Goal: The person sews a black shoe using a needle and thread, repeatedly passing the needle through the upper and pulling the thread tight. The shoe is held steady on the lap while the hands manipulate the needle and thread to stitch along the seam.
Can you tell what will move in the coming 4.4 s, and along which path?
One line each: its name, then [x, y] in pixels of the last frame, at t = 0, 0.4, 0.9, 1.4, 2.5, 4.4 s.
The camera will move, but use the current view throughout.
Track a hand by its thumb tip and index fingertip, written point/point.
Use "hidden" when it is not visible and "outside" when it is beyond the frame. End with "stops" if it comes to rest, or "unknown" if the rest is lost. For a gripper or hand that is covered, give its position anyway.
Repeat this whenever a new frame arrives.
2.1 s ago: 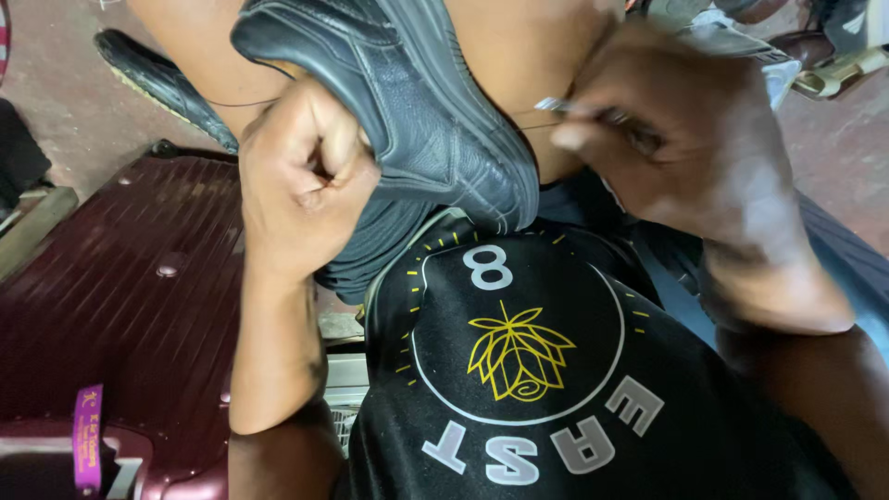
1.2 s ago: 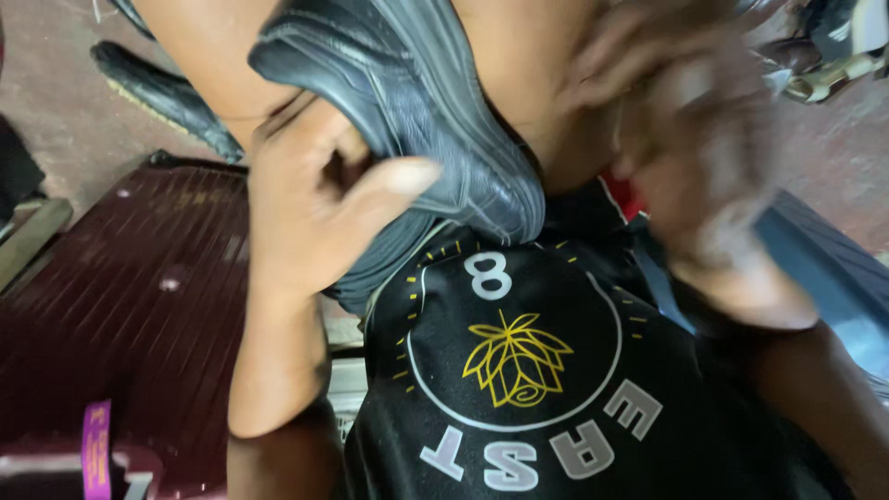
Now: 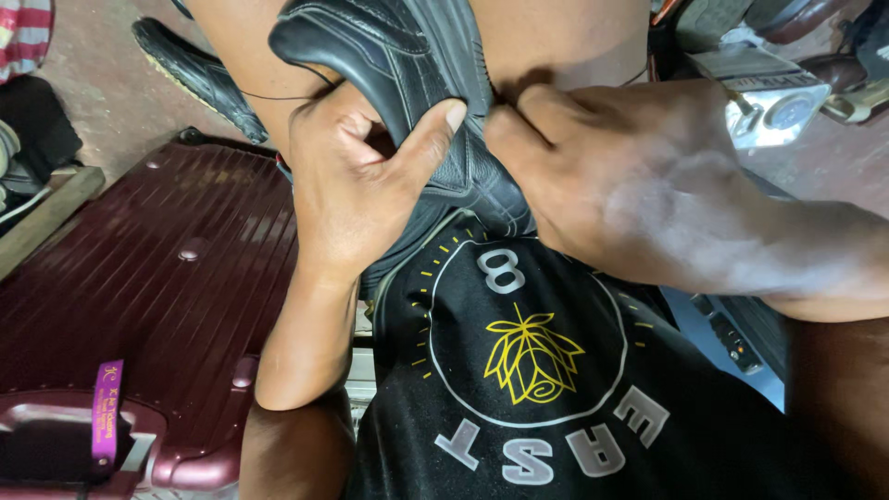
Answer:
black leather shoe: [424, 90] [446, 88] [463, 110] [441, 101] [446, 89] [487, 71]
brass-handled stitching awl: [523, 118] [539, 114] [592, 112] [565, 112] outside hidden
black thread: [278, 97] [322, 105] [366, 112] [255, 111] [578, 44] [585, 37]
left hand: [456, 107]/[440, 115] [338, 83]/[351, 90] [354, 158]/[340, 156] [358, 112]/[376, 111] [376, 117]/[366, 104] [551, 196]/[482, 10]
right hand: [545, 160]/[537, 142] [500, 110]/[533, 100] [536, 107]/[552, 99] [523, 116]/[544, 108] [681, 41]/[724, 21] outside

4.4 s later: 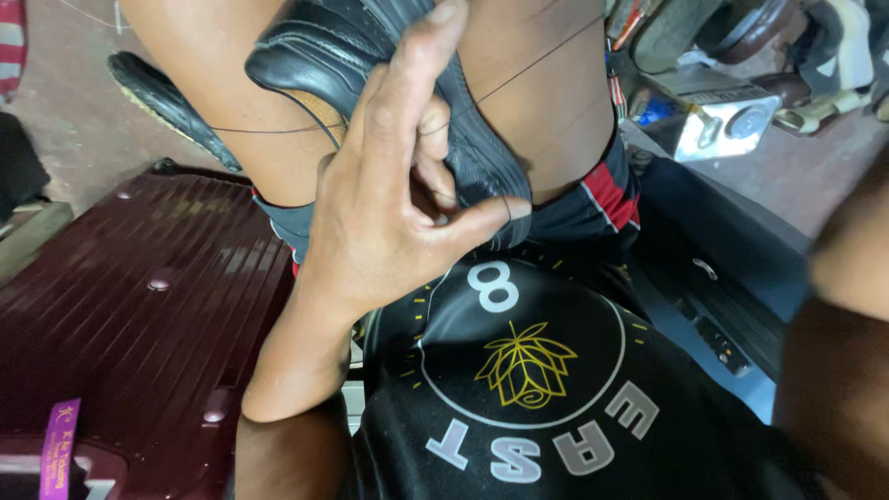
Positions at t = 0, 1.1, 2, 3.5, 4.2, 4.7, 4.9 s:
black leather shoe: [442, 90] [445, 113] [442, 94] [448, 110] [456, 105] [452, 105] [484, 120]
brass-handled stitching awl: hidden [554, 142] [569, 140] [512, 138] [523, 130] [575, 133] [595, 134]
black thread: [535, 62] [288, 142] [544, 124] [625, 78] [625, 78] [625, 78] [401, 127]
left hand: [513, 210]/[432, 31] [173, 129]/[150, 198] [406, 135]/[359, 177] [457, 132]/[444, 128] [476, 136]/[451, 154] [463, 135]/[428, 162] [241, 125]/[250, 148]
right hand: [689, 30]/outside [472, 181]/[511, 93] [537, 185]/[553, 125] [552, 155]/[533, 129] [572, 159]/[554, 133] [511, 132]/[530, 123] [550, 139]/[546, 119]

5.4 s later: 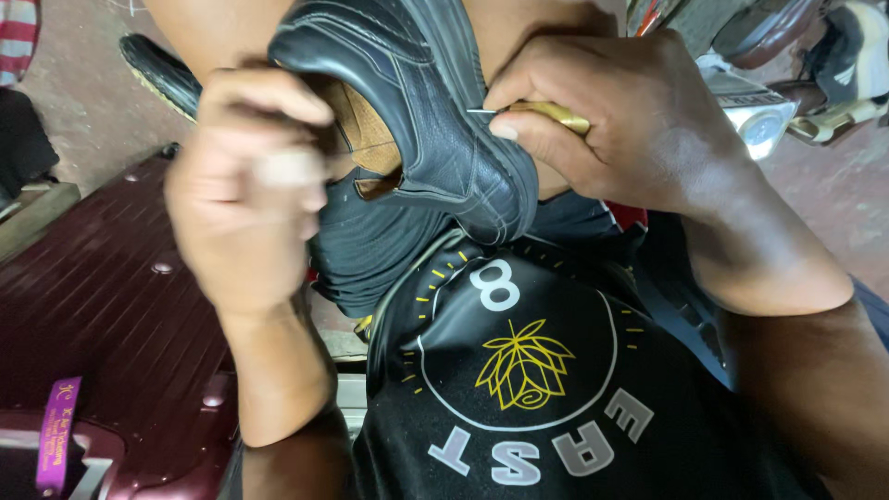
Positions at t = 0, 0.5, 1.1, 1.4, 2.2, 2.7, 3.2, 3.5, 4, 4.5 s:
black leather shoe: [438, 111] [422, 102] [429, 100] [414, 79] [329, 40] [318, 65] [473, 88] [428, 3] [445, 60] [405, 6]
brass-handled stitching awl: [549, 115] [518, 113] [532, 88] [692, 75] [605, 192] [538, 202] hidden hidden hidden hidden
black thread: [358, 149] [288, 80] [249, 121] [536, 73] [220, 106] [220, 139] [585, 61] [640, 47] [427, 46] [214, 46]
left hand: [320, 148]/[323, 150] [387, 133]/[381, 133] [396, 118]/[390, 119] [387, 140]/[357, 118] [403, 186]/[417, 101] [462, 237]/[411, 90] [548, 213]/outside [503, 183]/[475, 72] [272, 88]/[248, 154] [30, 14]/[22, 60]
right hand: [487, 122]/[508, 107] [474, 119]/[501, 107] [519, 124]/[603, 86] [612, 92]/[695, 100] [553, 201]/[565, 189] [483, 217]/[498, 168] outside [610, 149]/[588, 130] [479, 135]/[510, 24] [467, 76]/outside

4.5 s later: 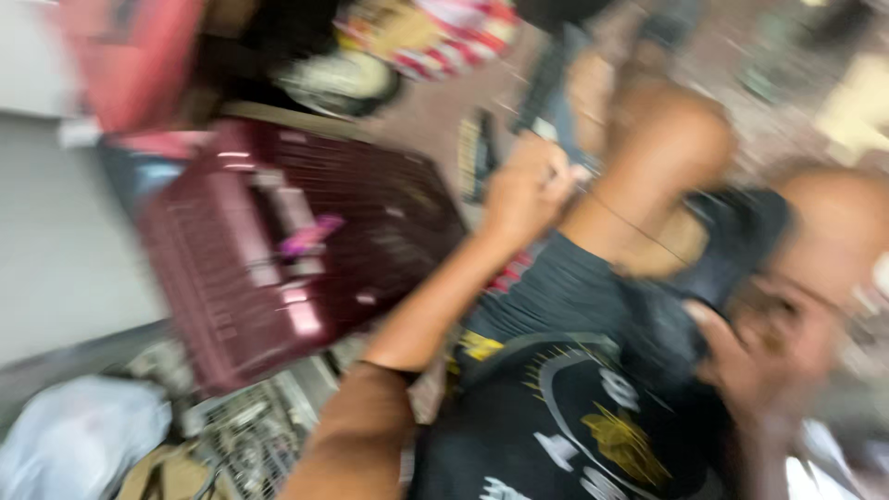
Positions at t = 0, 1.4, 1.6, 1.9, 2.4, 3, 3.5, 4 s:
black leather shoe: [702, 271] [721, 262] [727, 280] [727, 280] [744, 281] [726, 290] [712, 300] [710, 298]
brass-handled stitching awl: hidden [789, 309] [791, 311] [795, 315] [801, 322] [812, 349] [816, 355] [781, 342]
black thread: [639, 229] [872, 307] [812, 326] [856, 320] outside [677, 256] [688, 245] [683, 277]
left hand: [589, 170]/[560, 170] [685, 278]/[653, 269] [603, 185]/[616, 183] [668, 225]/[671, 221] [736, 292]/[697, 294] [619, 227]/[615, 234] [653, 296]/[655, 285] [675, 246]/[668, 268]
right hand: [697, 319]/[768, 299] [772, 279]/[771, 301] outside/[877, 330] [863, 360]/[866, 338] [821, 350]/[820, 323] [770, 329]/[782, 328] [783, 324]/[785, 328] [756, 338]/[773, 337]

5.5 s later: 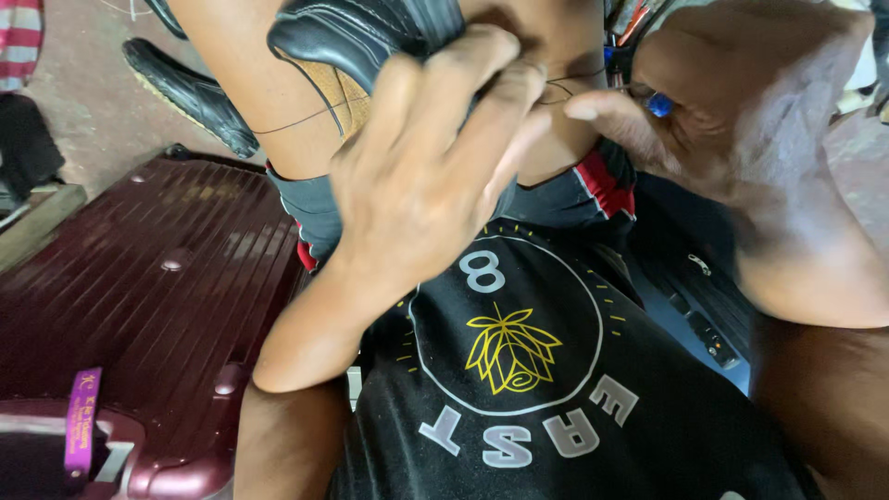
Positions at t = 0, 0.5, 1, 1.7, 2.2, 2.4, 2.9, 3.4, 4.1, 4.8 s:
black leather shoe: [382, 39] [382, 39] [472, 89] [475, 113] [439, 96] [448, 91] [440, 102] [399, 77] [421, 122] [407, 123]
brass-handled stitching awl: hidden [578, 152] hidden hidden [540, 120] [546, 114] [540, 126] [484, 95] [712, 63] [443, 120]
black thread: [563, 86] [524, 142] [544, 98] [523, 115] [357, 117] [316, 113] [317, 78] [268, 99] [242, 128] [242, 128]
left hand: [520, 126]/[518, 85] [405, 102]/outside [526, 179]/[425, 3] [434, 139]/[426, 64] [224, 123]/[219, 176] [183, 101]/[187, 139] [388, 111]/[367, 151] [395, 133]/[384, 126] [417, 93]/[368, 134] [402, 125]/[367, 157]
right hand: [593, 123]/[661, 99] [541, 165]/[541, 155] [527, 42]/outside [531, 151]/[570, 77] [456, 152]/[496, 65] [477, 153]/[509, 46] [494, 164]/[516, 82] [428, 80]/[475, 107] [745, 16]/outside [483, 126]/[457, 113]

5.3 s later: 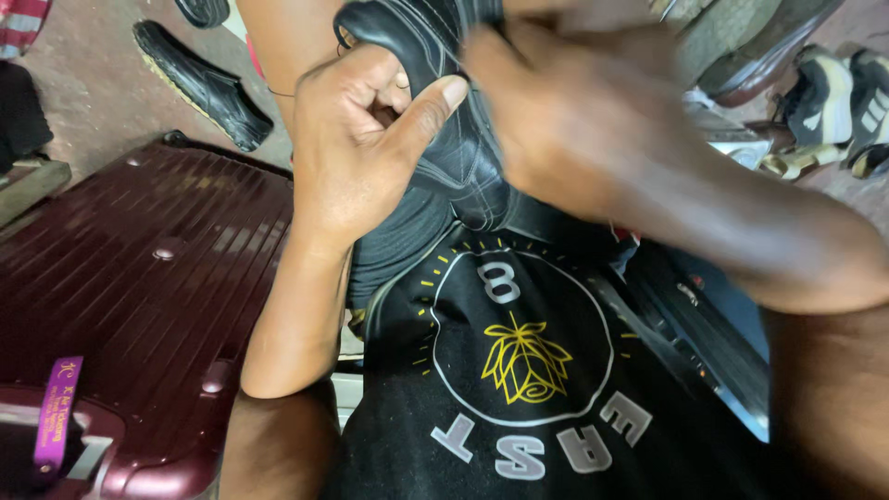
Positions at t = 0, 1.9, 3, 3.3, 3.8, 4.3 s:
black leather shoe: [444, 97] [476, 115] [465, 110] [470, 105] [469, 94] [548, 89]
brass-handled stitching awl: hidden [585, 80] [506, 82] [510, 82] [722, 95] [599, 146]
black thread: [282, 94] [336, 113] [345, 52] [353, 61] [576, 70] [587, 96]
left hand: [461, 81]/[388, 124] [201, 121]/[183, 114] [421, 92]/[408, 108] [433, 96]/[422, 103] [432, 121]/[415, 109] [542, 113]/[536, 88]
right hand: [493, 90]/[495, 65] [533, 84]/[544, 73] [518, 105]/[544, 76] [523, 103]/[551, 76] [657, 93]/[730, 92] [581, 163]/[617, 113]

